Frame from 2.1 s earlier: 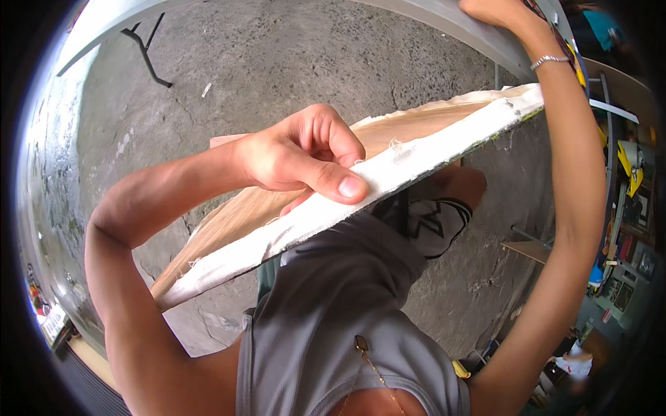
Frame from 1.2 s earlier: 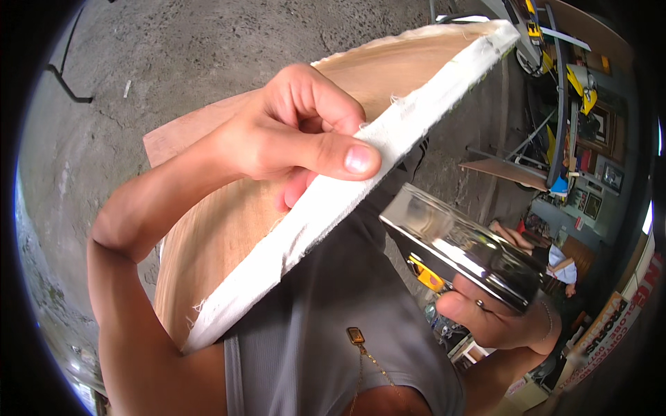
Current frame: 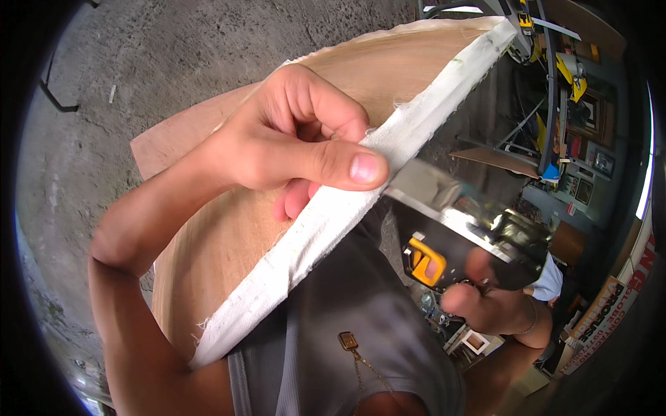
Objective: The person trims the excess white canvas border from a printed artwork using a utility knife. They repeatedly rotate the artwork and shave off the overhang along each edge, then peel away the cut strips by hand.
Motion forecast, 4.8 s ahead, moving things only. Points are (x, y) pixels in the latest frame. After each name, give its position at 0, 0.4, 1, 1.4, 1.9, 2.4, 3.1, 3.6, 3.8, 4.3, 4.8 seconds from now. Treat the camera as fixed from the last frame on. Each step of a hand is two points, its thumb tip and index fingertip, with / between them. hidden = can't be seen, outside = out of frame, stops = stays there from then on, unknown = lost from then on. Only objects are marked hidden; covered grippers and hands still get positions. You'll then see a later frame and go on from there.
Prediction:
koi painting on canvas-wrapped board: (338, 200) (350, 125) (258, 129) (263, 128) (268, 134) (238, 153) (321, 115) (325, 150) (326, 163) (324, 218) (326, 227)
chrome and yellow staple gun: (466, 229) outside outside outside outside outside outside outside (445, 6) (471, 218) (444, 251)
left hand: (379, 171)/(330, 188) (347, 147)/(306, 174) (234, 56)/(207, 94) (203, 79)/(164, 75) (202, 59)/(183, 80) (250, 100)/(194, 123) (327, 180)/(276, 193) (330, 190)/(276, 206) (338, 189)/(278, 206) (360, 200)/(299, 210) (367, 210)/(315, 218)
right hand: (429, 309)/(446, 239) (541, 19)/(545, 13) unknown

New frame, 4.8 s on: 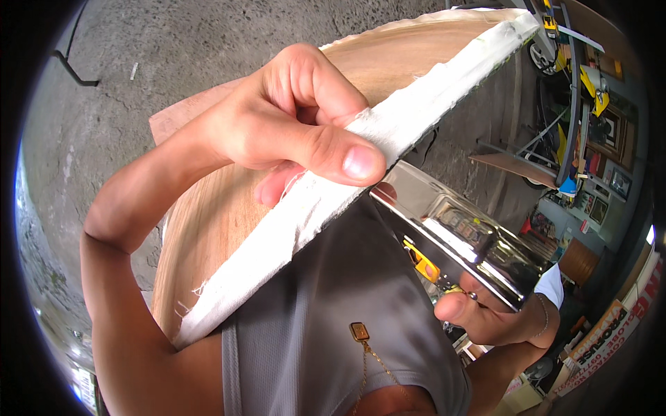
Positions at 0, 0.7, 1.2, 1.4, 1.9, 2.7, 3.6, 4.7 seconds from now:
koi painting on canvas-wrapped board: (333, 189) (327, 197) (357, 121) (305, 81) (229, 88) (247, 105) (276, 106) (320, 200)
chrome and yellow staple gun: (458, 234) (464, 248) (633, 84) hidden hidden hidden hidden (560, 172)
left hand: (377, 170)/(322, 183) (380, 180)/(322, 184) (353, 145)/(303, 164) (317, 97)/(273, 130) (175, 42)/(151, 78) (172, 23)/(155, 53) (294, 145)/(261, 146) (347, 187)/(307, 199)
right hand: (432, 304)/(440, 247) (413, 317)/(428, 265) (595, 125)/(585, 95) unknown

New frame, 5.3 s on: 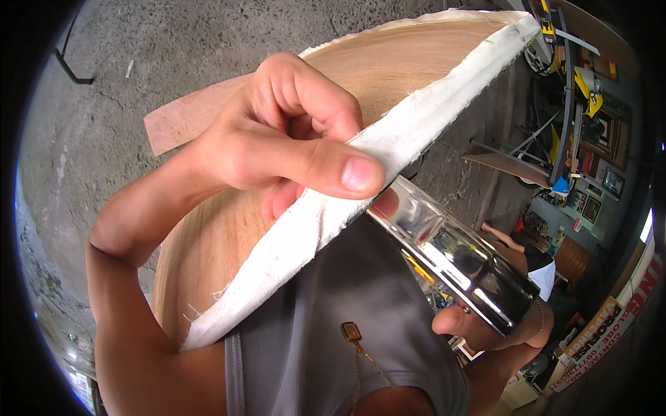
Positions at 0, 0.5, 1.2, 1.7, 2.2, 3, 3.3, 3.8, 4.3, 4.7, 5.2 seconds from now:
koi painting on canvas-wrapped board: (338, 203) (337, 213) (297, 118) (218, 96) (214, 88) (195, 104) (199, 114) (198, 103) (197, 95) (195, 97) (195, 104)
chrome and yellow staple gun: (454, 255) (461, 270) outside hidden hidden hidden hidden hidden hidden hidden hidden
left hand: (359, 188)/(335, 190) (372, 197)/(334, 199) (313, 100)/(263, 137) (174, 45)/(159, 55) (62, 189)/(53, 189) (44, 298)/(44, 295) (61, 279)/(50, 279) (51, 285)/(45, 277) (44, 296)/(43, 290) unknown
right hand: (434, 319)/(444, 249) (424, 331)/(432, 272) outside unknown

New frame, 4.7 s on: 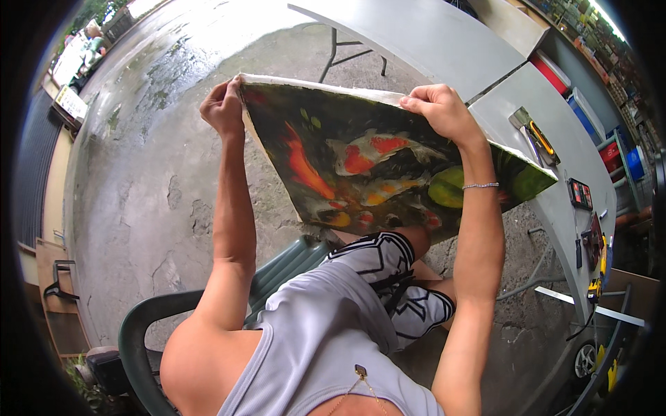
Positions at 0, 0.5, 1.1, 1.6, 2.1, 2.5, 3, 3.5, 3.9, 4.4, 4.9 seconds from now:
koi painting on canvas-wrapped board: (373, 166) (371, 167) (381, 174) (381, 166) (379, 160) (382, 161) (381, 163) (381, 162) (376, 159) (384, 159) (407, 178)
left hand: (233, 79)/(235, 79) (228, 81)/(233, 85) (398, 128)/(384, 125) (400, 135)/(385, 136) (394, 133)/(374, 133) (377, 121)/(363, 110) (393, 123)/(384, 110) (390, 120)/(373, 111) (391, 125)/(366, 128) (398, 156)/(366, 151) (367, 178)/(375, 179)
right hand: (403, 100)/(407, 108) (404, 107)/(409, 119) (400, 120)/(404, 130) (406, 130)/(408, 141) (405, 129)/(410, 140) (407, 124)/(408, 137) (405, 121)/(405, 131) (407, 124)/(414, 134) (405, 125)/(418, 141) (402, 148)/(408, 161) (406, 158)/(412, 152)

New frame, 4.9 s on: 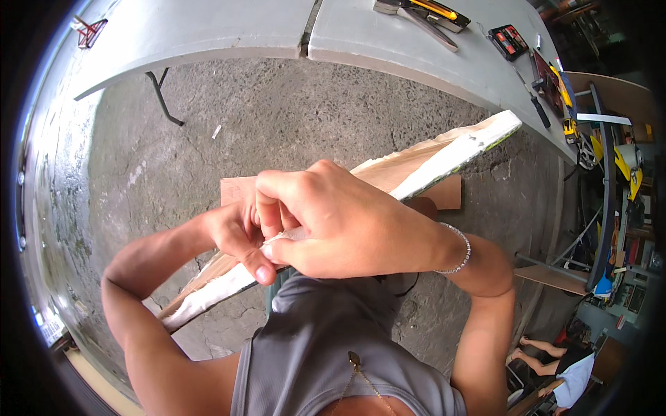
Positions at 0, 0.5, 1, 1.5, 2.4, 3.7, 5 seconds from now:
koi painting on canvas-wrapped board: (302, 244) (332, 237) (325, 250) (332, 273) (322, 299) (327, 205) (279, 197)
chrome and yellow staple gun: (425, 16) (441, 86) (449, 209) (432, 335) (368, 361) (427, 10) (404, 18)
left hand: (268, 281)/(276, 262) (287, 288)/(285, 283) (294, 283)/(287, 282) (299, 293)/(283, 289) (298, 299)/(294, 298) (278, 260)/(264, 256) (235, 96)/(229, 75)
right hand: (281, 241)/(281, 218) (448, 37)/(443, 18) outside (394, 378)/(420, 340) (315, 395)/(355, 362) (406, 32)/(443, 20) (254, 34)/(263, 17)

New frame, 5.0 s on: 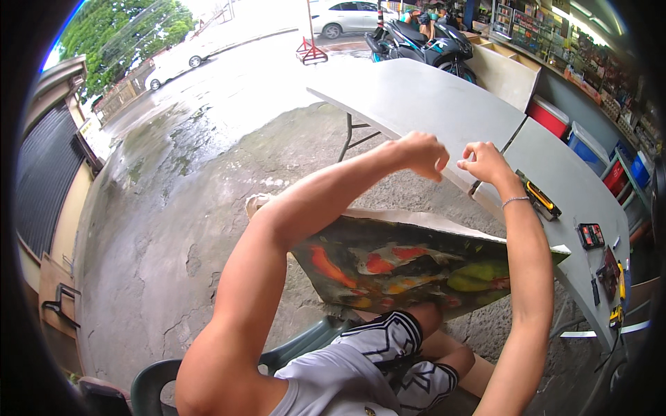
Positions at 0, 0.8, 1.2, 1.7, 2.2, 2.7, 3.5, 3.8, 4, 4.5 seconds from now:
koi painting on canvas-wrapped board: (406, 265) (408, 268) (405, 253) (487, 289) (502, 317) (491, 340) (463, 356) (452, 371) (448, 372) (457, 346)
chrome and yellow staple gun: (537, 196) (537, 196) (537, 196) (537, 196) (537, 196) (537, 196) (537, 196) (537, 196) (533, 196) (547, 219)
left hand: (435, 187)/(436, 175) (417, 174)/(418, 165) (326, 188)/(330, 171) (491, 214)/(496, 196) (525, 271)/(533, 257) (491, 333)/(492, 312) (525, 351)/(502, 347) (522, 366)/(498, 360) (520, 369)/(495, 363) (520, 342)/(503, 349)
right hand: (461, 165)/(468, 159) (467, 235)/(498, 243) (481, 238)/(512, 248) (581, 291)/(586, 291) (597, 328)/(605, 336) (563, 360)/(577, 356) (568, 256)/(578, 251) (534, 220)/(542, 201) (535, 217)/(539, 196) (552, 328)/(553, 314)

